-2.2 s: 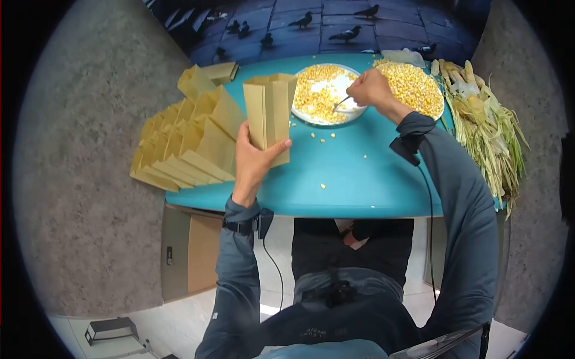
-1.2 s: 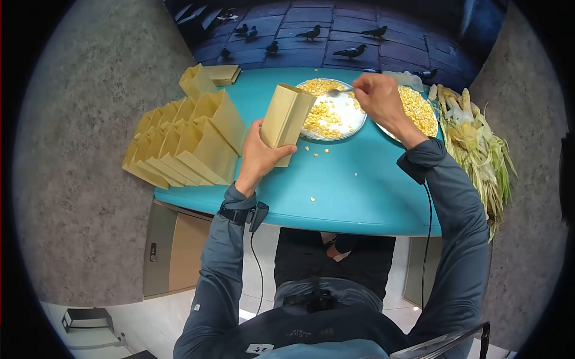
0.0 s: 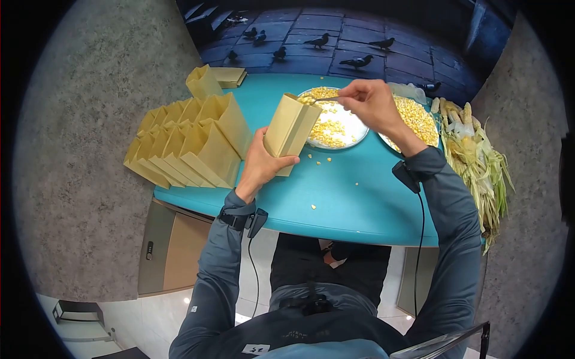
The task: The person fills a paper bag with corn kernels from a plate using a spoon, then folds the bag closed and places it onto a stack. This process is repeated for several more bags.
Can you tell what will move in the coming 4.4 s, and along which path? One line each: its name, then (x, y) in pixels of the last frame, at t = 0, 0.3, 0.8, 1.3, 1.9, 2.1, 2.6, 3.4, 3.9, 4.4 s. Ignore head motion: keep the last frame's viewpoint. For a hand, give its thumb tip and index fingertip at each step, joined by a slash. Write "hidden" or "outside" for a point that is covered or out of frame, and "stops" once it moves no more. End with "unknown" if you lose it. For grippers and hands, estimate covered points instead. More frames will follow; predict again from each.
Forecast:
brown paper bag: (290, 131) (288, 132) (267, 137) (285, 136) (281, 137) (272, 139) (280, 138) (285, 135) (276, 140) (293, 135)
metal spoon: (325, 99) (344, 96) (330, 115) (339, 95) (346, 101) (330, 102) (331, 110) (368, 122) (334, 126) (333, 101)
left hand: (299, 161)/(273, 129) (298, 160)/(271, 131) (278, 164)/(253, 137) (293, 164)/(267, 133) (290, 164)/(265, 135) (284, 166)/(258, 138) (288, 166)/(263, 136) (296, 164)/(268, 134) (287, 170)/(262, 141) (300, 166)/(275, 134)
right hand: (341, 98)/(341, 96) (355, 95)/(353, 94) (338, 115)/(339, 115) (355, 94)/(354, 93) (358, 100)/(356, 101) (342, 102)/(341, 101) (344, 110)/(343, 111) (375, 115)/(376, 113) (346, 124)/(345, 124) (349, 102)/(348, 101)

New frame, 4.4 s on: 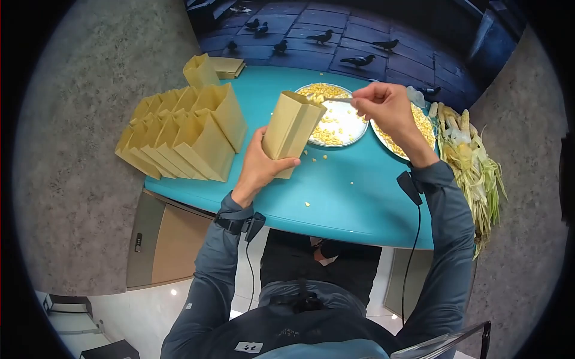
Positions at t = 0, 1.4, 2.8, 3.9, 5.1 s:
brown paper bag: (292, 130) (281, 134) (256, 135) (256, 140) (292, 122)
metal spoon: (336, 99) (342, 96) (304, 116) (331, 93) (332, 87)
left hand: (297, 163)/(272, 129) (288, 165)/(263, 133) (274, 163)/(244, 140) (273, 167)/(246, 144) (297, 152)/(272, 120)
right hand: (352, 101)/(351, 100) (358, 101)/(358, 99) (318, 118)/(317, 117) (349, 94)/(345, 91) (352, 91)/(350, 91)

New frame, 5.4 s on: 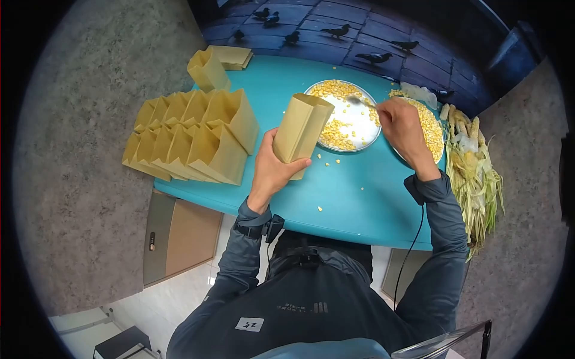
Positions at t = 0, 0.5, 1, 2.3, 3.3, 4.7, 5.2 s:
brown paper bag: (301, 132) (275, 144) (298, 146) (288, 146) (290, 145) (280, 143) (278, 145)
metal spoon: (364, 103) (340, 131) (358, 107) (348, 132) (359, 132) (329, 132) (323, 128)
left hand: (309, 161)/(283, 130) (289, 174)/(263, 146) (306, 178)/(280, 143) (299, 176)/(273, 146) (301, 174)/(273, 146) (295, 168)/(265, 150) (294, 171)/(265, 153)
right hand: (382, 112)/(381, 111) (354, 138)/(352, 139) (379, 116)/(376, 113) (362, 137)/(361, 138) (374, 136)/(374, 133) (342, 139)/(339, 137) (338, 135)/(335, 134)

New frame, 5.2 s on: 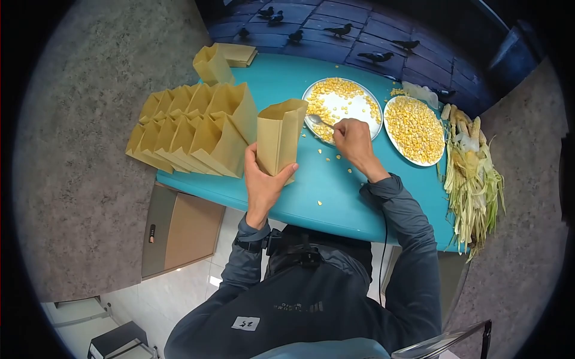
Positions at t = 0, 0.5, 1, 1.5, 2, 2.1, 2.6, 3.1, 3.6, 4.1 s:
brown paper bag: (279, 138) (276, 137) (275, 140) (274, 142) (267, 143) (271, 141) (276, 143) (301, 134) (306, 129) hidden
metal spoon: (324, 123) (344, 133) (328, 136) (327, 116) (347, 96) (347, 99) (339, 119) (354, 96) (370, 109) (337, 130)
right hand: (339, 130)/(336, 130) (357, 142)/(357, 141) (343, 144)/(342, 143) (338, 122)/(336, 122) (360, 102)/(355, 102) (364, 104)/(359, 102) (352, 120)/(351, 120) (373, 100)/(370, 99) (388, 112)/(385, 112) (351, 136)/(348, 137)

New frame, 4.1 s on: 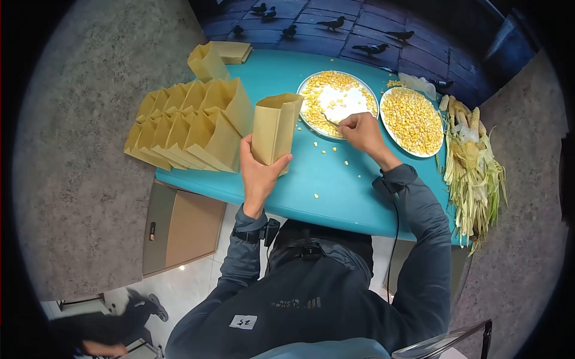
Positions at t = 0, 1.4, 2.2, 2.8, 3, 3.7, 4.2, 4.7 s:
brown paper bag: hidden (272, 127) (264, 131) (269, 132) (268, 134) (267, 130) (282, 130) (302, 123)
metal spoon: (332, 122) (327, 120) (328, 129) (314, 117) (324, 91) (345, 91) (334, 115) (350, 87)
right hand: (346, 128)/(343, 129) (341, 128)/(339, 127) (349, 133)/(346, 133) (329, 123)/(327, 123) (343, 97)/(339, 96) (362, 92)/(358, 90) (348, 117)/(347, 117) (367, 88)/(365, 89)

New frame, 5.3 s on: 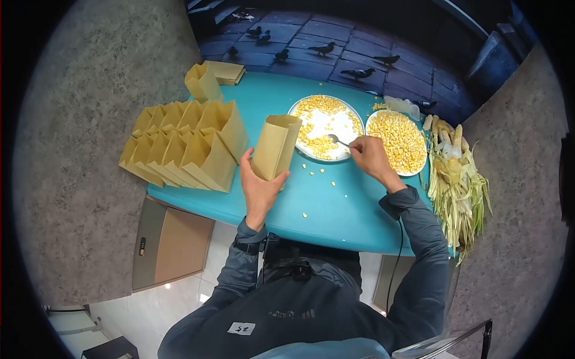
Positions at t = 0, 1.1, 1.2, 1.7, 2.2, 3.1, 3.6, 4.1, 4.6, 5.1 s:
brown paper bag: (276, 148) (295, 144) (288, 146) (264, 155) (285, 151) (262, 153) (265, 155) (260, 159) (266, 155) (291, 149)
metal spoon: (341, 142) (338, 112) (340, 124) (326, 133) (337, 120) (317, 137) (312, 136) (324, 114) (328, 140) (340, 113)
left hand: (288, 174)/(253, 150) (303, 171)/(272, 144) (298, 171)/(266, 147) (278, 177)/(247, 158) (291, 175)/(261, 151) (278, 175)/(246, 156) (280, 179)/(249, 158) (277, 182)/(245, 163) (279, 179)/(249, 158) (296, 175)/(267, 149)
right hand: (354, 149)/(351, 148) (355, 122)/(353, 119) (356, 125)/(352, 125) (343, 132)/(340, 131) (354, 126)/(353, 126) (335, 145)/(331, 145) (329, 137)/(325, 137) (343, 114)/(338, 112) (344, 143)/(342, 142) (357, 118)/(355, 119)

